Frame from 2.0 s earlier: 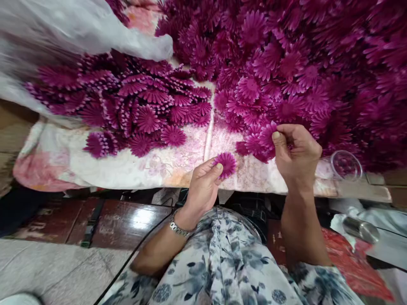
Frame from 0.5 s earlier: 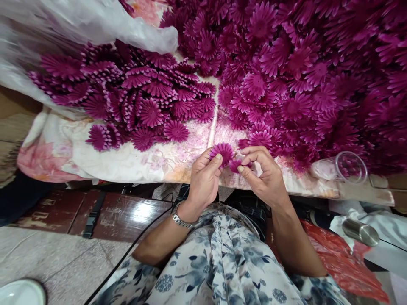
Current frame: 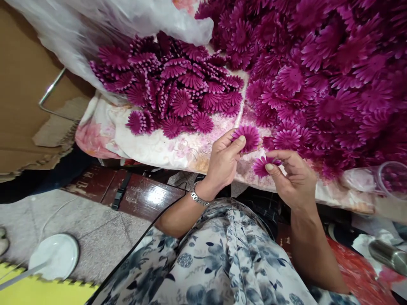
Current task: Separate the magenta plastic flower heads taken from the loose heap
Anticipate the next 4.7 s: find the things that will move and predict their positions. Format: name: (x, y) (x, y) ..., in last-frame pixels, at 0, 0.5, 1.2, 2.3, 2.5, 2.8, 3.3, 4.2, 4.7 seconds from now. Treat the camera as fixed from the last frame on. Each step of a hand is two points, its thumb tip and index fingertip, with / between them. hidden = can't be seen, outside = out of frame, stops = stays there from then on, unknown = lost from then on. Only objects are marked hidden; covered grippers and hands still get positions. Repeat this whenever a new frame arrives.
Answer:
stack of magenta plastic flower heads: (246, 139) (245, 149) (252, 158) (248, 149) (250, 151) (249, 151) (255, 152) stops
magenta plastic flower head: (261, 167) (266, 165) (267, 157) (265, 149) hidden hidden hidden hidden hidden
left hand: (250, 135)/(250, 134) (250, 146)/(248, 143) (267, 157)/(264, 153) (262, 149)/(253, 146) (260, 148)/(253, 149) (259, 148)/(254, 148) (261, 154)/(258, 159) (260, 151)/(256, 159) (262, 156)/(258, 162)
right hand: (267, 164)/(266, 155) (272, 160)/(270, 148) (275, 156)/(272, 148) (268, 154)/(271, 139) (277, 149)/(274, 145) (295, 136)/(302, 121) (258, 156)/(262, 155) (314, 126)/(320, 117) (256, 153)/(258, 155)

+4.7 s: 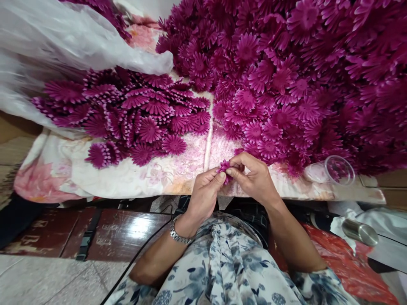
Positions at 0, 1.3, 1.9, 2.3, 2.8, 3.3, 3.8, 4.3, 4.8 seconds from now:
magenta plastic flower head: hidden hidden hidden hidden (251, 134) (261, 138) hidden hidden hidden
left hand: (231, 172)/(230, 178) (228, 171)/(228, 173) (224, 167)/(223, 171) (228, 173)/(228, 183) (222, 172)/(224, 174) (226, 167)/(227, 170) (228, 168)/(230, 167) (236, 170)/(234, 177) (233, 173)/(232, 176)
right hand: (228, 168)/(229, 170) (225, 171)/(225, 168) (241, 160)/(242, 147) (227, 172)/(230, 173) (246, 149)/(242, 153) (270, 146)/(268, 135) (248, 153)/(246, 140) (231, 171)/(232, 169) (267, 146)/(263, 144)

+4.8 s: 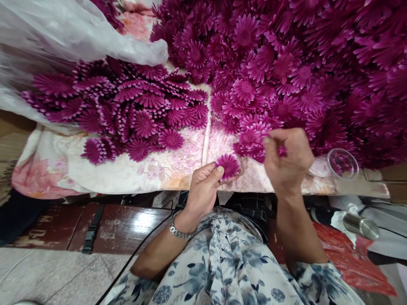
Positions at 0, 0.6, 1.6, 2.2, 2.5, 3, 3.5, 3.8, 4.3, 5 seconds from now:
left hand: (230, 167)/(230, 171) (230, 166)/(228, 175) (226, 165)/(224, 176) (223, 165)/(219, 178) (225, 164)/(220, 176) (228, 168)/(227, 177) (221, 165)/(223, 165) (224, 172)/(222, 167) (230, 175)/(225, 172) (228, 170)/(228, 174)
right hand: (266, 140)/(262, 137) (230, 163)/(228, 168) (227, 162)/(227, 167) (269, 127)/(270, 120) (266, 132)/(265, 123) (230, 163)/(228, 169) (227, 168)/(226, 152) (226, 170)/(231, 171) (230, 172)/(235, 181) (230, 171)/(228, 170)

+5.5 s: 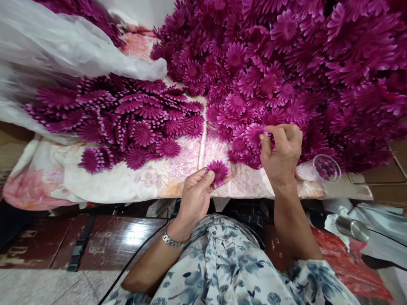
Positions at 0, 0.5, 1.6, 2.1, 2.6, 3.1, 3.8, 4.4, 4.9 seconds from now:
stack of magenta plastic flower heads: (218, 172) (220, 175) (216, 175) (219, 177) (211, 174) (210, 173) (217, 176) (226, 179) (223, 181)
left hand: (220, 171)/(221, 176) (226, 177)/(228, 181) (221, 174)/(223, 176) (225, 177)/(224, 179) (219, 172)/(215, 173) (217, 172)/(216, 173) (221, 175)/(223, 176) (233, 180)/(232, 180) (225, 178)/(223, 186)
right hand: (264, 138)/(263, 135) (224, 172)/(224, 177) (218, 189)/(217, 169) (232, 174)/(230, 174) (242, 170)/(243, 174) (247, 170)/(249, 180) (240, 175)/(241, 178) (236, 181)/(239, 185) (235, 187)/(232, 187)

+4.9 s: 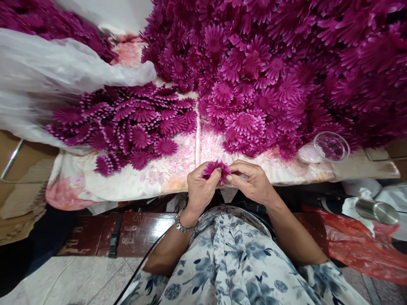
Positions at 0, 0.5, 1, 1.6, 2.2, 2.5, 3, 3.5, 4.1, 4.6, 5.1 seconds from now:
stack of magenta plastic flower heads: (216, 171) (215, 171) (215, 172) (213, 175) (215, 173) (214, 174) (209, 176) (182, 166) (194, 163) (205, 159) (215, 161)
magenta plastic flower head: hidden hidden hidden (228, 177) (228, 177) (228, 180) (228, 180) (244, 167) hidden hidden hidden
magenta plastic flower head: hidden hidden hidden hidden hidden hidden hidden (202, 164) (225, 156) hidden hidden
left hand: (219, 169)/(217, 176) (219, 167)/(218, 170) (220, 170)/(220, 174) (218, 172)/(224, 173) (226, 171)/(222, 177) (229, 174)/(228, 175) (223, 173)/(222, 177) (201, 161)/(198, 166) (209, 157)/(209, 157) (209, 158)/(207, 157) (222, 163)/(221, 160)
right hand: (228, 176)/(225, 176) (232, 173)/(223, 174) (227, 173)/(229, 179) (234, 173)/(235, 180) (231, 176)/(231, 180) (232, 177)/(230, 181) (233, 175)/(231, 180) (254, 166)/(253, 168) (235, 156)/(230, 159) (248, 133)/(244, 133) (223, 162)/(222, 153)

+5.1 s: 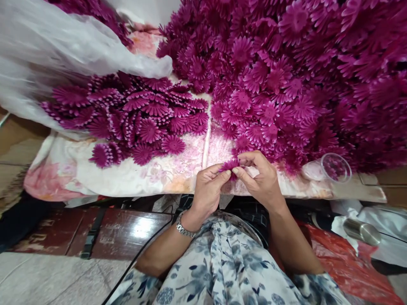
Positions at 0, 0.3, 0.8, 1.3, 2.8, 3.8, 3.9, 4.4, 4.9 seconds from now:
stack of magenta plastic flower heads: (229, 167) (233, 170) (230, 174) (224, 174) (226, 171) (225, 170) (226, 170) (227, 171) (223, 169)
left hand: (236, 170)/(235, 167) (234, 174)/(234, 171) (231, 177)/(224, 177) (229, 175)/(221, 174) (232, 179)/(232, 166) (229, 170)/(228, 169) (228, 169)/(228, 169) (229, 171)/(228, 176) (229, 169)/(227, 176)
right hand: (236, 169)/(236, 160) (234, 173)/(237, 171) (232, 176)/(235, 176) (240, 158)/(239, 148) (231, 173)/(232, 172) (271, 132)/(270, 127) (246, 150)/(245, 147) (246, 153)/(243, 157) (225, 170)/(226, 173)

